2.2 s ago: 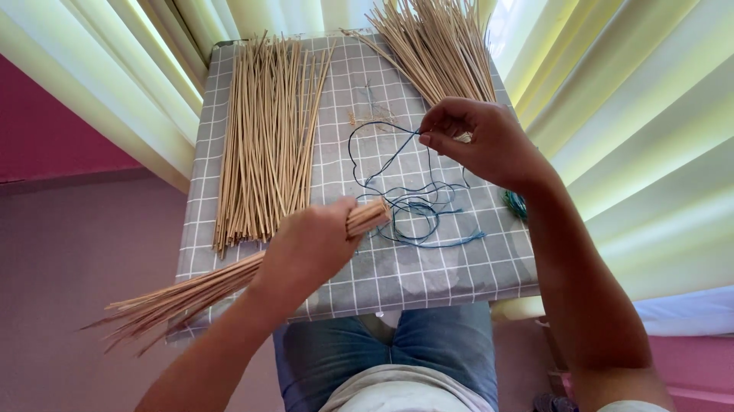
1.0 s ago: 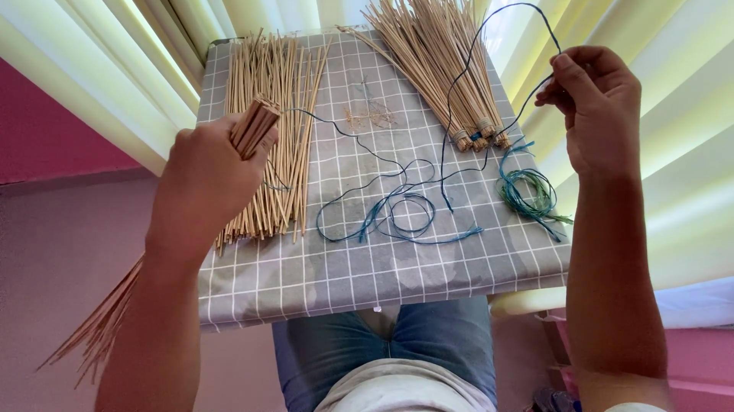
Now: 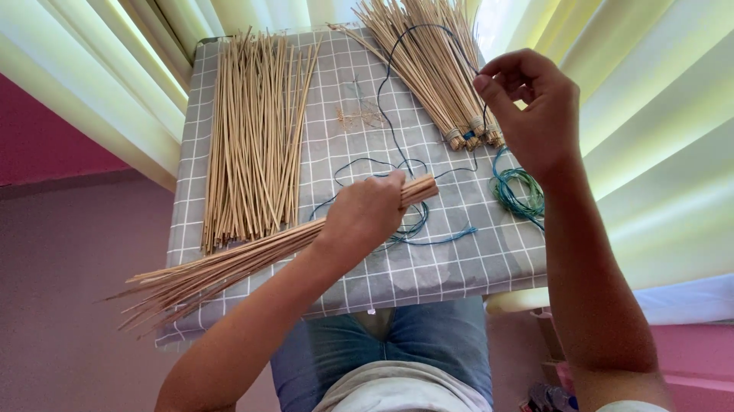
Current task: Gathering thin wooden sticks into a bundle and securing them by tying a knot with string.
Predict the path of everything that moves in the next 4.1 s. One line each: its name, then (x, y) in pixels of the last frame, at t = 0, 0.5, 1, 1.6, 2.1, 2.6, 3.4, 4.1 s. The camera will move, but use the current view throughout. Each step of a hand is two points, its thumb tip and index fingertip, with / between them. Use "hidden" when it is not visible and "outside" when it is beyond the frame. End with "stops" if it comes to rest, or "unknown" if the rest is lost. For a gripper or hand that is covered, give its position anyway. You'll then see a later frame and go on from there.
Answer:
bundle of thin wooden sticks: (275, 247) (233, 242) (186, 262) (168, 280) (209, 285) (196, 261) (167, 259) (121, 299)
blue binding string: (476, 74) (421, 142) (491, 48) (510, 20) (501, 41) (491, 67) (483, 44) (432, 142)
left hand: (398, 201)/(395, 195) (347, 167)/(343, 119) (313, 185)/(304, 166) (289, 203)/(281, 187) (337, 236)/(338, 224) (323, 181)/(314, 163) (290, 184)/(286, 145) (244, 224)/(246, 206)
right hand: (478, 81)/(485, 80) (426, 146)/(428, 141) (512, 46)/(514, 46) outside/(580, 9) unknown

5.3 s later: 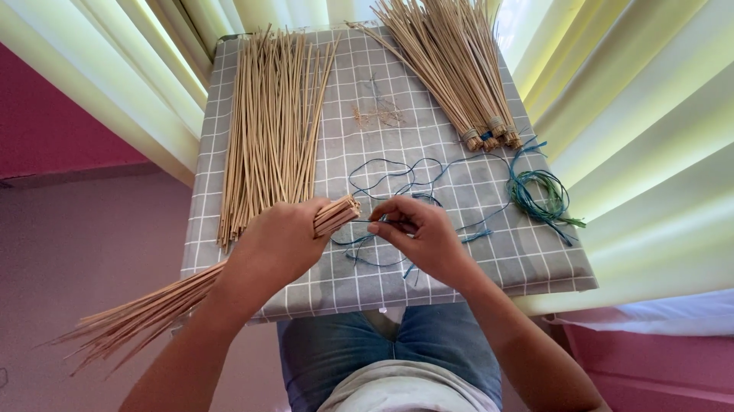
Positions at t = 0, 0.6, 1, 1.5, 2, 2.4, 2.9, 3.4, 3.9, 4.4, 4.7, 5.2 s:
bundle of thin wooden sticks: (206, 279) (216, 277) (216, 278) (198, 285) (189, 272) (196, 273) (197, 274) (213, 273) (216, 266) (201, 251) (209, 260) (215, 253)
blue binding string: (442, 172) (449, 166) (448, 174) (383, 231) (366, 238) (370, 237) (379, 230) (389, 241) (393, 236) (369, 212) (387, 230) (379, 207)
left hand: (331, 226)/(328, 217) (338, 229)/(342, 214) (341, 234)/(343, 220) (344, 238)/(341, 228) (367, 260)/(346, 225) (358, 245)/(351, 233) (353, 250)/(352, 247) (377, 253)/(369, 250) (382, 244)/(373, 247) (351, 212)/(347, 218) (360, 235)/(362, 241) (367, 214)/(356, 217)
right hand: (372, 228)/(370, 213) (376, 239)/(369, 206) (374, 236)/(370, 226) (389, 231)/(386, 225) (372, 250)/(372, 245) (372, 253)/(372, 242) (396, 217)/(392, 221) (384, 221)/(382, 222) (388, 222)/(383, 219) (388, 255)/(378, 246) (391, 207)/(384, 210) (386, 227)/(385, 229)

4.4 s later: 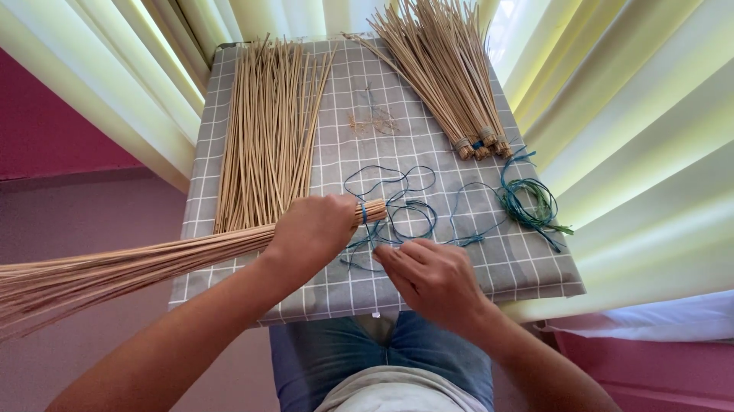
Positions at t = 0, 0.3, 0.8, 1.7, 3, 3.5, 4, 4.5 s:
bundle of thin wooden sticks: (197, 253) (205, 261) (212, 254) (208, 269) (208, 266) (199, 275) (204, 278) (196, 279)
blue binding string: (365, 215) (382, 234) (375, 212) (383, 235) (372, 220) (375, 245) (377, 234) (370, 247)
left hand: (347, 216)/(343, 222) (355, 239)/(358, 244) (363, 218)/(351, 220) (372, 243)/(364, 248) (362, 233)/(348, 241) (352, 248)/(348, 257) (363, 243)/(351, 249) (352, 252)/(343, 260)
right hand: (383, 257)/(373, 249) (386, 210)/(379, 213) (381, 231)/(380, 233) (377, 212)/(373, 216) (377, 241)/(372, 245) (381, 230)/(378, 227) (387, 245)/(379, 249) (384, 242)/(377, 239)

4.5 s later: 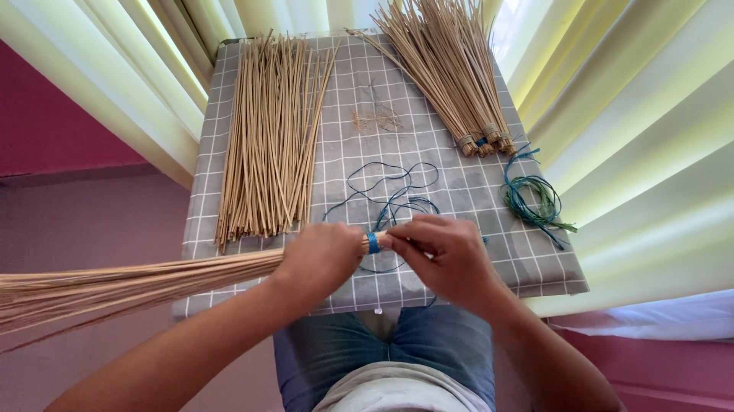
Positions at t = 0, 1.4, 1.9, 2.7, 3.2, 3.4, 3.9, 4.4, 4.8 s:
bundle of thin wooden sticks: (201, 274) (207, 296) (187, 260) (222, 295) (193, 275) (194, 281) (225, 306) (210, 291) (204, 286)
blue binding string: (373, 243) (382, 265) (348, 201) (405, 271) (362, 217) (368, 231) (407, 283) (381, 243) (370, 225)
left hand: (355, 247)/(346, 255) (367, 277)/(363, 272) (333, 216)/(323, 225) (386, 277)/(385, 271) (347, 227)/(338, 229) (351, 240)/(346, 241) (385, 285)/(380, 282) (372, 255)/(355, 261) (360, 240)/(350, 241)
right hand: (387, 237)/(380, 234) (382, 216)/(375, 225) (382, 255)/(375, 265) (396, 211)/(394, 228) (386, 259)/(381, 257) (389, 277)/(395, 278) (402, 240)/(398, 249) (397, 260)/(394, 271) (398, 280)/(397, 276)

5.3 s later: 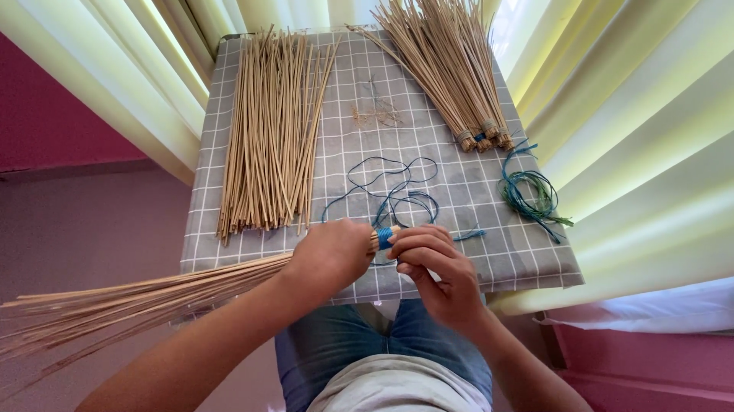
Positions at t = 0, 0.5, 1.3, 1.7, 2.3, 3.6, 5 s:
bundle of thin wooden sticks: (209, 285) (220, 283) (227, 288) (224, 283) (223, 282) (228, 231) (232, 259)
blue binding string: (384, 238) (404, 263) (405, 258) (399, 250) (403, 260) (410, 248) (404, 241)
left hand: (368, 250)/(360, 254) (371, 267)/(374, 263) (421, 264)/(385, 267) (417, 258)/(382, 260) (417, 270)/(382, 263) (420, 261)/(388, 239) (391, 234)/(402, 229)
right hand: (398, 262)/(393, 266) (399, 232)/(391, 235) (404, 228)/(400, 241) (421, 225)/(399, 224) (403, 250)/(402, 246) (408, 231)/(404, 233) (411, 235)/(401, 229)

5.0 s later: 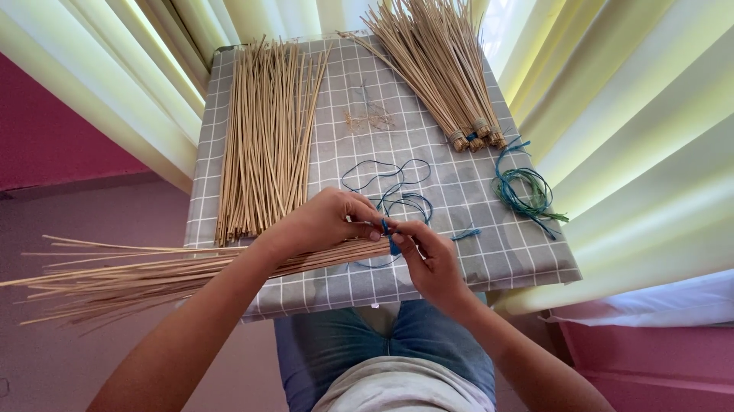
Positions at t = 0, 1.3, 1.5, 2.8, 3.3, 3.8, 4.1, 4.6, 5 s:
bundle of thin wooden sticks: (224, 268) (234, 255) (229, 253) (238, 289) (207, 261) (214, 270) (224, 263) (228, 278) (241, 278)
blue binding string: (393, 244) (393, 243) (395, 242) (406, 285) (381, 241) (392, 242) (396, 240) stops
left hand: (380, 237)/(391, 232) (393, 222)/(384, 218) (392, 223)/(386, 216) (403, 255)/(394, 247) (372, 218)/(370, 211) (375, 231)/(373, 216) (386, 226)/(379, 223) (395, 234)/(386, 240) (392, 234)/(385, 242)
right hand: (401, 238)/(390, 232) (403, 235)/(392, 232) (402, 232)/(395, 231) (402, 263)/(397, 254) (388, 302)/(373, 289) (395, 222)/(388, 222) (399, 222)/(392, 220) (403, 225)/(395, 224) (396, 220)/(392, 218)

